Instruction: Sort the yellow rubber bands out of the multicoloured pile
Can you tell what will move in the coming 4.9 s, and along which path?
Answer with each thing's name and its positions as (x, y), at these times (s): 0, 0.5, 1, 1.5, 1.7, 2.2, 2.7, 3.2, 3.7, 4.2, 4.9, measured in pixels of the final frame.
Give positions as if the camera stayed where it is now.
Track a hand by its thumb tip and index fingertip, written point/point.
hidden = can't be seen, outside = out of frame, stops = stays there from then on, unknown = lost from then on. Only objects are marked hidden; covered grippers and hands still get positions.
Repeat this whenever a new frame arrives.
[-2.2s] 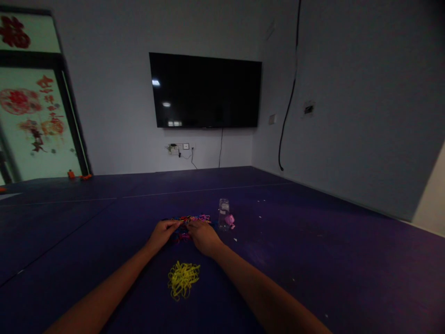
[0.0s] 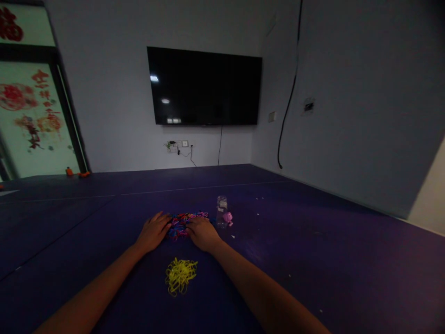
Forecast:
left hand: (170, 225)/(174, 221) (169, 224)/(173, 219) (163, 222)/(166, 223) (163, 226)/(170, 226) (163, 225)/(170, 225) (164, 221)/(170, 221) (166, 222)/(169, 222) (160, 220)/(163, 222) (163, 224)/(169, 227) (166, 224)/(174, 219) (168, 224)/(174, 222)

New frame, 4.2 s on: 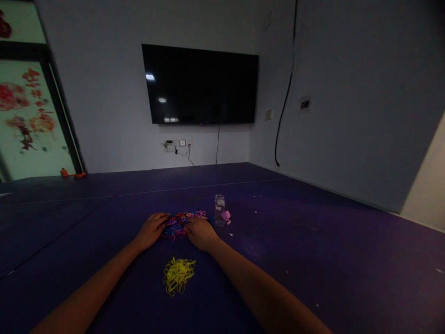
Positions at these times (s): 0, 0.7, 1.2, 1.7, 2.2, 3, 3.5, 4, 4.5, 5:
left hand: (163, 224)/(172, 219) (166, 224)/(172, 221) (163, 220)/(166, 221) (161, 220)/(163, 217) (162, 220)/(164, 223) (165, 223)/(169, 227) (161, 214)/(162, 213) (166, 216)/(168, 218) (166, 215)/(171, 216) (170, 214)/(175, 214)

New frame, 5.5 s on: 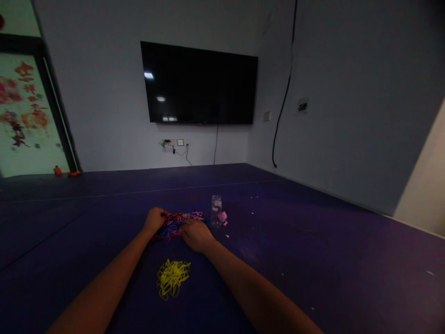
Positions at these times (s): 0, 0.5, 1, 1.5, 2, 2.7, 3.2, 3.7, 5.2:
yellow rubber band: hidden hidden hidden hidden (172, 203) (177, 259) (173, 256) hidden hidden
left hand: (166, 217)/(171, 216) (166, 213)/(169, 213) (167, 215)/(171, 216) (168, 213)/(170, 214) (169, 204)/(171, 204) (175, 261)/(179, 262) (169, 256)/(176, 253) (166, 249)/(177, 243) (178, 223)/(180, 218)
right hand: (181, 232)/(182, 235) (181, 231)/(182, 235) (180, 231)/(182, 235) (181, 232)/(182, 236) (185, 225)/(183, 226) (194, 225)/(188, 221) (198, 226)/(192, 223) (197, 226)/(192, 225) (190, 219)/(187, 218)

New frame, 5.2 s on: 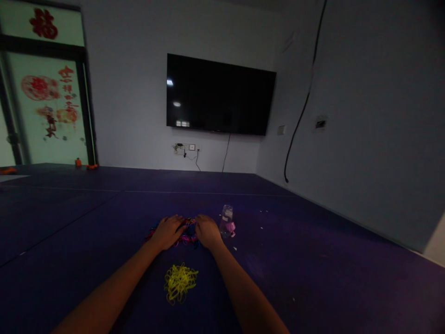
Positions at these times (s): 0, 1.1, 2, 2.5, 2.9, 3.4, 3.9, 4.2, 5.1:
small clear plastic bottle: (227, 221) (227, 221) (250, 250) (245, 217) stops
yellow rubber band: hidden hidden hidden hidden hidden hidden (184, 246) (184, 263) hidden
left hand: (185, 227)/(187, 223) (183, 226)/(184, 222) (183, 220)/(186, 223) (180, 222)/(185, 221) (181, 222)/(186, 222) (182, 221)/(184, 223) (183, 241)/(186, 244) (180, 258)/(186, 263) (175, 241)/(183, 242)
right hand: (197, 225)/(194, 223) (200, 230)/(201, 230) (264, 268)/(250, 251) (245, 218)/(243, 220) (240, 218)/(239, 220) (234, 221)/(223, 217) (213, 227)/(205, 227) (212, 228)/(205, 230) (211, 231)/(205, 233)

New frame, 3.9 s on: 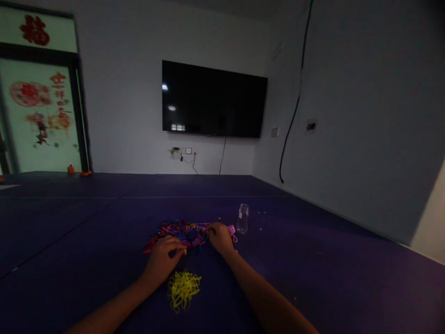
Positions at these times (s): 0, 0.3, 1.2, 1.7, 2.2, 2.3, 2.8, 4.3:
yellow rubber band: (185, 252) (185, 269) hidden hidden hidden hidden hidden hidden
left hand: (183, 247)/(187, 250) (181, 264)/(187, 269) (176, 247)/(183, 248) (177, 245)/(183, 247) (176, 245)/(181, 244) (178, 247)/(182, 243) (176, 246)/(180, 248) (187, 234)/(191, 231)
right hand: (212, 231)/(205, 232) (212, 232)/(205, 235) (210, 235)/(204, 238) (211, 234)/(204, 235) (208, 233)/(202, 233) (202, 237)/(197, 236) (184, 256)/(181, 253) (199, 237)/(195, 231)

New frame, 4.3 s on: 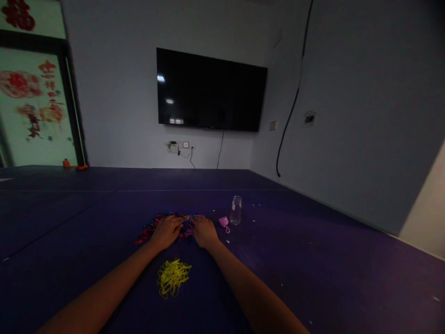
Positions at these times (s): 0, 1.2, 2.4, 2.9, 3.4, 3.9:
right hand: (193, 229)/(190, 223) (198, 227)/(195, 219) (198, 217)/(196, 217) (217, 208)/(208, 210) (211, 209)/(202, 211) (208, 212)/(208, 224)

